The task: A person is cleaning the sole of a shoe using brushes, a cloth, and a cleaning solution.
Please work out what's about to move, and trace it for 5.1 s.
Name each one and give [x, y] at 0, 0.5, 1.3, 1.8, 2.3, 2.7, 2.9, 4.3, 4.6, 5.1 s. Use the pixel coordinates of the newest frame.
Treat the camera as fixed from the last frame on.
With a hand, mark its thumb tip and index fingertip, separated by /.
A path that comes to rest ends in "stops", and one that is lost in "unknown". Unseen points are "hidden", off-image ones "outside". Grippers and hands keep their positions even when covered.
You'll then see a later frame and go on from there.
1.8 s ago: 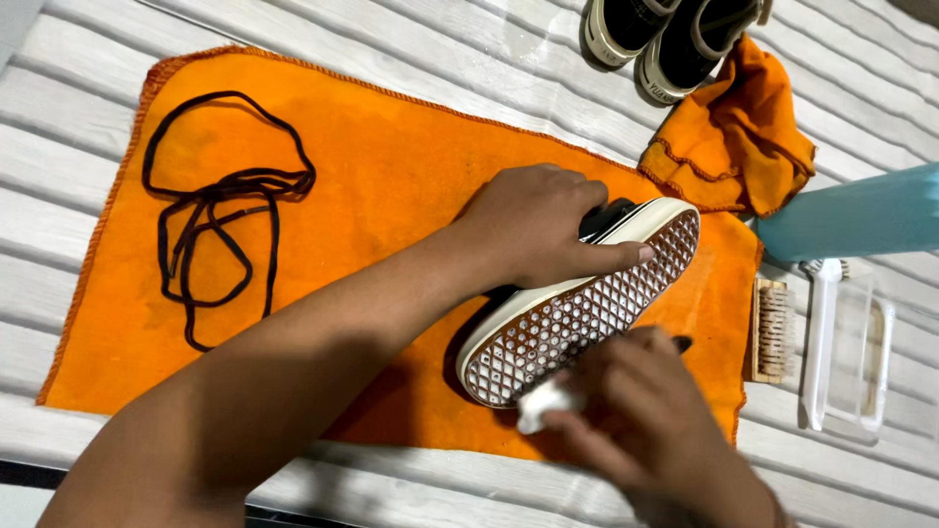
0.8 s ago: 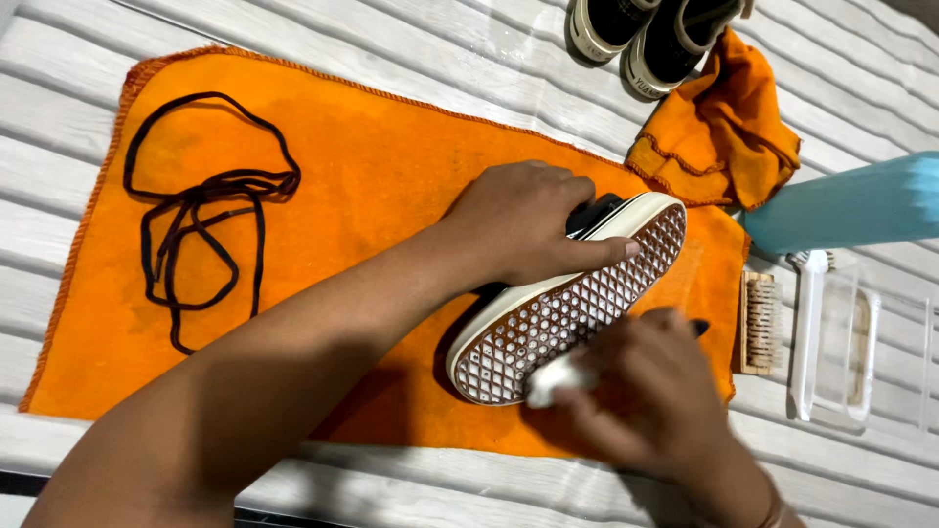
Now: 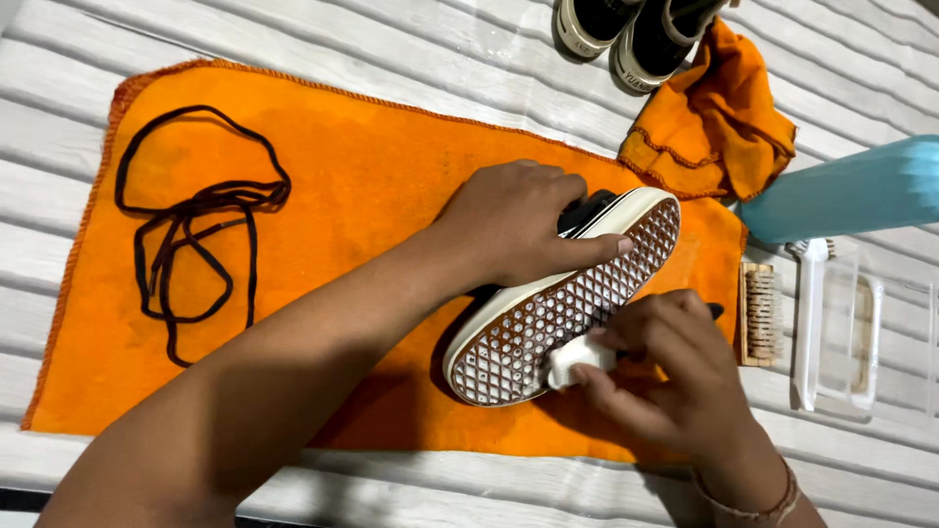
black-handled brush with white wipe: [582, 358] [546, 395] [564, 385] [573, 367] [594, 348] [572, 366] [587, 355] [542, 393] [548, 383] [547, 380]
right hand: [578, 366]/[606, 344] [542, 411]/[571, 392] [557, 395]/[589, 380] [568, 380]/[588, 353] [591, 352]/[610, 328] [570, 380]/[592, 355] [584, 363]/[605, 339] [538, 413]/[560, 387] [545, 398]/[567, 371] [544, 389]/[572, 372]

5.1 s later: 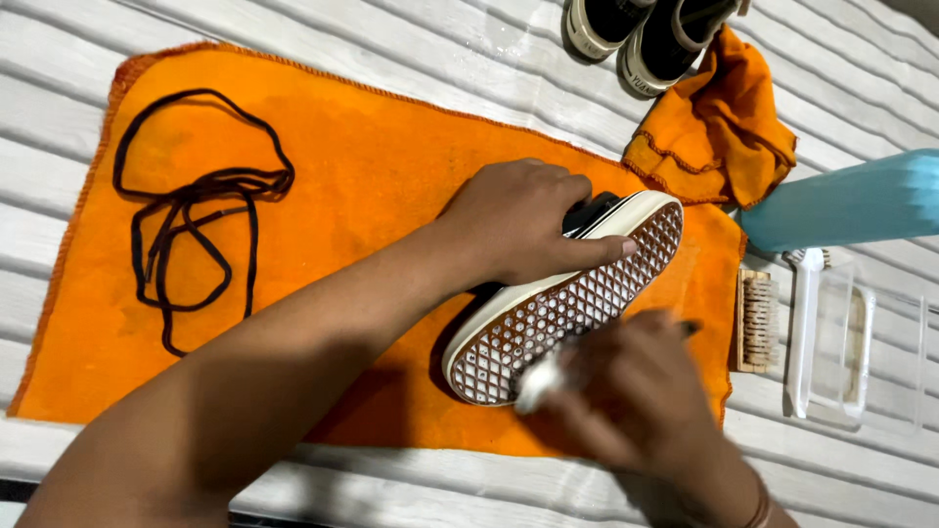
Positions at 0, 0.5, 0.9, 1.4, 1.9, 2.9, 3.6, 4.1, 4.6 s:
black-handled brush with white wipe: [547, 380] [581, 349] [560, 360] [587, 349] [548, 388] [567, 373] [590, 354] [571, 368] [539, 391]
right hand: [544, 389]/[573, 373] [580, 356]/[609, 337] [564, 377]/[595, 364] [587, 355]/[609, 329] [543, 400]/[566, 375] [565, 387]/[588, 359] [586, 363]/[609, 338] [569, 380]/[600, 364] [537, 410]/[557, 384]

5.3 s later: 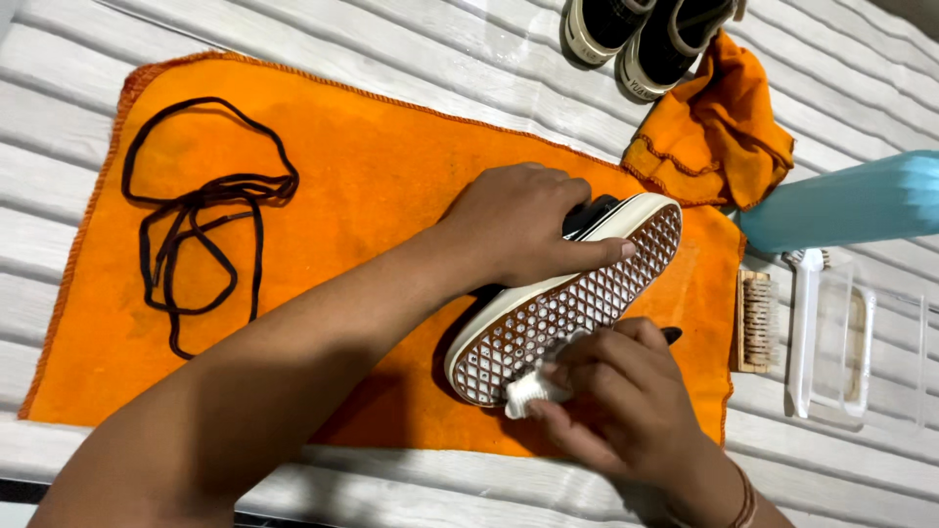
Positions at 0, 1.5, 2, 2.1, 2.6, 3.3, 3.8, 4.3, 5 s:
black-handled brush with white wipe: [536, 387] [523, 391] [567, 343] [538, 367] [563, 350] [544, 356] [555, 348] [516, 379] [536, 353]
right hand: [531, 405]/[556, 380] [520, 406]/[544, 384] [566, 350]/[598, 332] [543, 377]/[567, 369] [563, 356]/[599, 344] [551, 361]/[573, 357] [552, 355]/[584, 342] [514, 390]/[538, 366] [541, 361]/[568, 353]

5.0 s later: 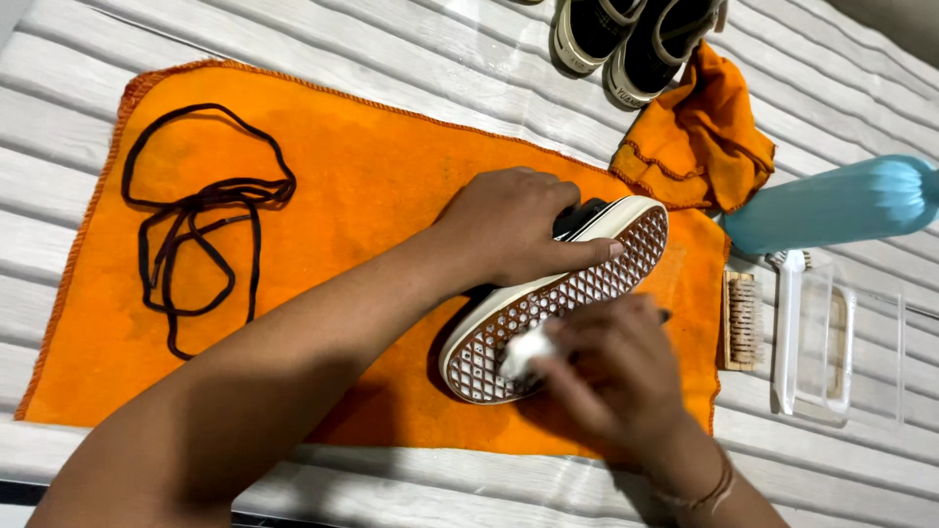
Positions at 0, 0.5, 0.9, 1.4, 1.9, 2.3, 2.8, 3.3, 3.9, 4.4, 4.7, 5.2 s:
black-handled brush with white wipe: [530, 351] [511, 370] [518, 358] [521, 346] [548, 327] [540, 333] [550, 324] [512, 357] [521, 341] [532, 322] [526, 327] [514, 339]
right hand: [535, 358]/[561, 350] [509, 382]/[531, 364] [524, 369]/[544, 353] [525, 360]/[549, 349] [549, 335]/[576, 319] [544, 338]/[568, 329] [556, 328]/[580, 317] [515, 365]/[532, 338] [521, 349]/[541, 324] [535, 330]/[562, 316] [533, 339]/[557, 322] [526, 350]/[544, 335]

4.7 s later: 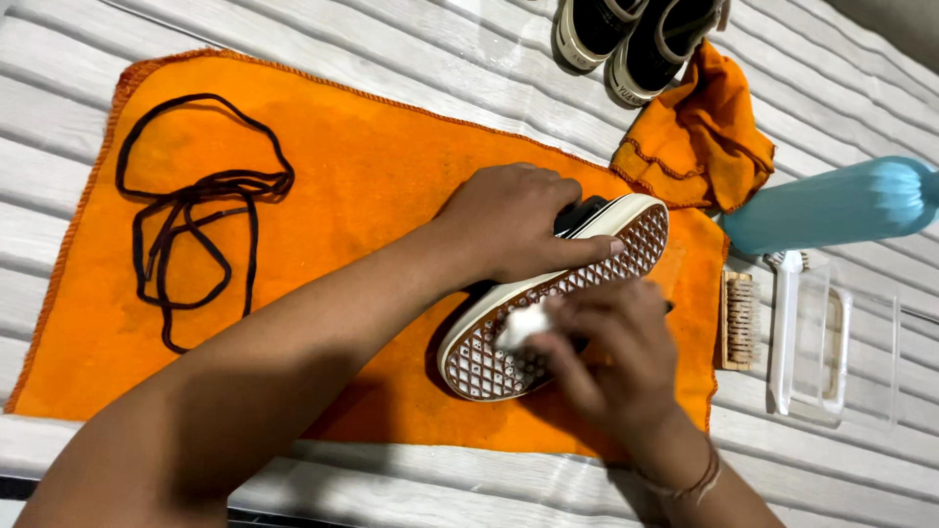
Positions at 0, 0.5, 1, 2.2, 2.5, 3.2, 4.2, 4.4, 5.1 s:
black-handled brush with white wipe: [525, 324] [513, 336] [530, 313] [519, 308] [502, 322] [482, 337] [530, 305] [512, 319] [556, 299]
right hand: [532, 336]/[556, 319] [525, 348]/[543, 332] [533, 328]/[562, 303] [540, 323]/[552, 301] [522, 333]/[529, 303] [492, 360]/[504, 333] [549, 324]/[558, 285] [530, 339]/[539, 301] [573, 313]/[583, 277]

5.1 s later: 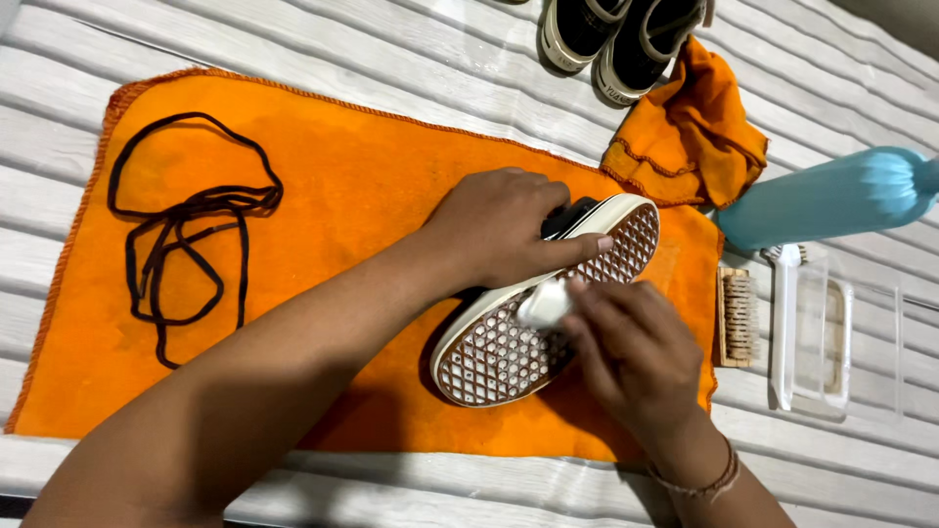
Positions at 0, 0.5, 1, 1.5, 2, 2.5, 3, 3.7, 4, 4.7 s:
black-handled brush with white wipe: [547, 304] [518, 337] [543, 326] [537, 376] [562, 366] [555, 365] [526, 404] [536, 393] [533, 393] [551, 376]
right hand: [565, 317]/[574, 281] [538, 354]/[539, 320] [558, 340]/[570, 315] [538, 397]/[543, 360] [556, 386]/[564, 358] [556, 383]/[561, 347] [520, 435]/[536, 389] [528, 424]/[538, 377] [522, 420]/[543, 375] [548, 397]/[556, 357]

